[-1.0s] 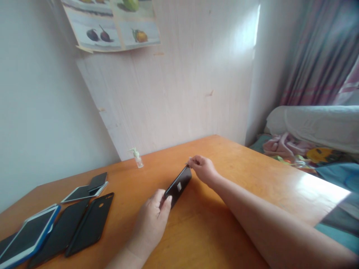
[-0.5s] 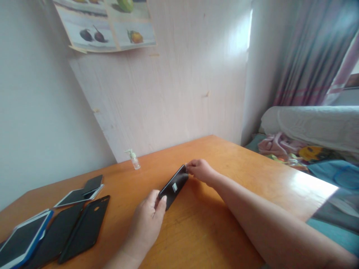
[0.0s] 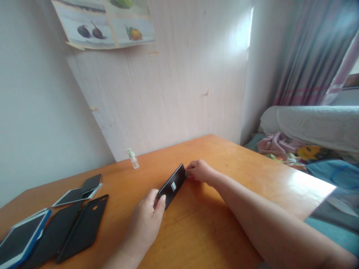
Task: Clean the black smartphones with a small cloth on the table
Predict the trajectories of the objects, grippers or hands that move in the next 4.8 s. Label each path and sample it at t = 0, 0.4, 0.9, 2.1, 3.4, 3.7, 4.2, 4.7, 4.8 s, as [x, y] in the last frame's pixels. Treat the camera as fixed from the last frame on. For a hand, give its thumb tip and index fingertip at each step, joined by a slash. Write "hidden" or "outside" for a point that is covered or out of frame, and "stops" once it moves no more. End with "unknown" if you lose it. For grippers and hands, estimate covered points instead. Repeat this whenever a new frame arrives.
black smartphone with white sticker: [172, 187] [171, 187] [173, 188] [167, 190] [163, 191] [164, 193] [167, 196] stops
small white cloth: [187, 172] [186, 175] [183, 161] [166, 179] [175, 175] [174, 177] [175, 179] [158, 192] [172, 180]
left hand: [164, 199]/[162, 205] [164, 199]/[162, 205] [166, 200]/[164, 205] [163, 195]/[162, 201] [167, 205]/[158, 197] [166, 211]/[157, 204] [166, 213]/[156, 197] [164, 210]/[156, 197] [166, 211]/[157, 194]
right hand: [187, 172]/[187, 175] [187, 173]/[187, 175] [185, 162]/[182, 164] [171, 185]/[168, 188] [176, 182]/[175, 184] [176, 183]/[172, 183] [178, 182]/[175, 179] [163, 202]/[160, 193] [170, 190]/[169, 182]

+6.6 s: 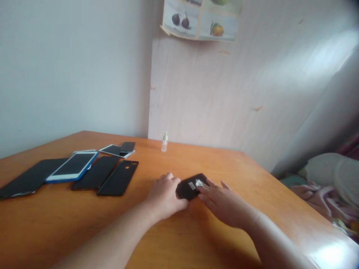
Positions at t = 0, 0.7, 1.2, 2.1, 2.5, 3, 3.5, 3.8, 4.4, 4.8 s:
black smartphone with white sticker: [191, 188] [193, 187] [192, 187] [192, 187] [191, 186] [190, 186] [185, 194] [183, 192] [183, 191] [186, 190]
small white cloth: [199, 184] [191, 188] [187, 185] [196, 187] [206, 184] [196, 176] [192, 182] [197, 184] [196, 183] [199, 179]
left hand: [186, 201]/[181, 191] [187, 201]/[181, 191] [186, 200]/[181, 190] [185, 201]/[181, 189] [185, 201]/[181, 188] [192, 211]/[192, 197] [188, 202]/[185, 179] [189, 201]/[180, 181] [185, 202]/[183, 183] [186, 200]/[182, 187]
right hand: [202, 198]/[195, 190] [196, 202]/[187, 194] [193, 193]/[184, 186] [200, 197]/[194, 196] [204, 190]/[206, 202] [197, 184]/[190, 182] [197, 194]/[187, 192] [202, 197]/[193, 196] [199, 195]/[192, 197] [198, 191]/[192, 184]

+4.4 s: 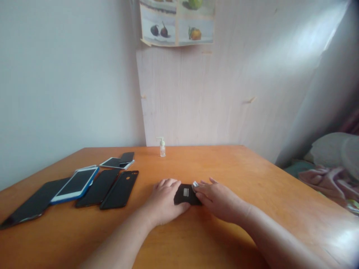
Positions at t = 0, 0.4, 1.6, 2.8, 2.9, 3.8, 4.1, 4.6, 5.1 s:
black smartphone with white sticker: [184, 194] [187, 193] [186, 192] [186, 193] [186, 193] [186, 193] [187, 192] [189, 192] [191, 190]
small white cloth: [195, 185] [198, 180] [200, 181] [195, 181] [197, 177] [191, 193] [199, 182] [200, 180] [196, 182]
left hand: [187, 205]/[183, 187] [188, 203]/[183, 191] [189, 202]/[183, 191] [189, 200]/[182, 192] [188, 200]/[182, 192] [190, 200]/[182, 192] [190, 201]/[181, 191] [180, 202]/[182, 184] [185, 207]/[181, 186]
right hand: [199, 196]/[193, 199] [198, 193]/[193, 185] [205, 195]/[198, 184] [199, 193]/[192, 182] [200, 189]/[194, 178] [196, 208]/[188, 198] [201, 195]/[197, 186] [202, 190]/[199, 182] [198, 191]/[193, 184]

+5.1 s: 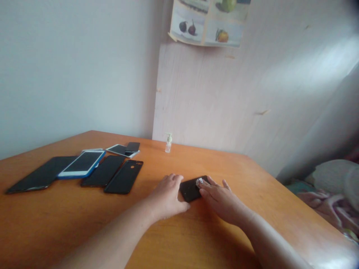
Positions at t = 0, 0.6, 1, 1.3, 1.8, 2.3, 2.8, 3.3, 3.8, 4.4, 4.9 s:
small white cloth: [200, 182] [198, 182] [184, 186] [189, 179] [193, 179] [195, 185] [190, 191] [193, 189] [189, 190] [186, 185] [188, 179]
left hand: [186, 205]/[185, 183] [187, 200]/[184, 182] [186, 199]/[184, 181] [186, 199]/[185, 178] [187, 201]/[183, 175] [185, 200]/[185, 184] [183, 198]/[185, 185] [183, 198]/[185, 186] [183, 197]/[185, 186] [182, 199]/[184, 184] [182, 198]/[183, 175]
right hand: [202, 191]/[196, 184] [200, 192]/[194, 185] [190, 197]/[184, 187] [190, 189]/[186, 180] [194, 189]/[191, 180] [197, 201]/[192, 187] [196, 209]/[187, 192] [194, 206]/[189, 193] [193, 205]/[186, 195] [191, 197]/[183, 187] [191, 188]/[184, 179]

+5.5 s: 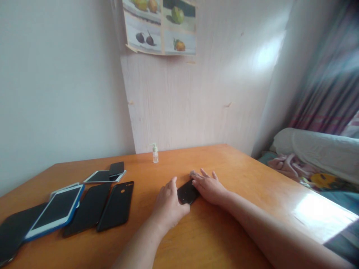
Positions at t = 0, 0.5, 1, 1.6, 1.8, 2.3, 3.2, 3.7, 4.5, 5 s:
small white cloth: [194, 175] [195, 175] [196, 175] [184, 190] [193, 180] [200, 182] [195, 190] [197, 184] [183, 194] [182, 185]
left hand: [185, 205]/[176, 179] [185, 205]/[176, 178] [185, 205]/[176, 179] [185, 203]/[176, 180] [184, 204]/[177, 181] [185, 204]/[180, 184] stops
right hand: [193, 183]/[189, 176] [195, 184]/[190, 177] [196, 184]/[192, 177] [193, 199]/[182, 190] [197, 192]/[188, 184] [204, 193]/[196, 188] [204, 202]/[195, 199] [202, 193]/[195, 192] [192, 203]/[181, 198] [188, 194]/[179, 187]

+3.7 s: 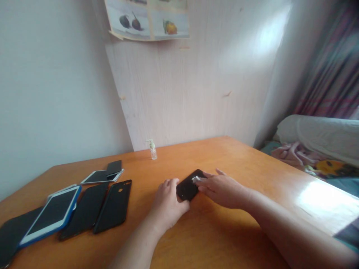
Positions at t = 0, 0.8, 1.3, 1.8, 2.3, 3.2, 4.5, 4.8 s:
black smartphone with white sticker: [190, 185] [193, 183] [191, 185] [190, 188] [191, 187] [192, 185] [194, 193] [194, 194]
small white cloth: [196, 180] [182, 191] [180, 181] [186, 175] [190, 172] [203, 173] [207, 185] [203, 183]
right hand: [201, 189]/[195, 187] [191, 200]/[179, 195] [187, 190]/[178, 184] [191, 185]/[183, 177] [194, 182]/[186, 175] [206, 176]/[205, 176] [208, 190]/[203, 182] [204, 187]/[204, 183]

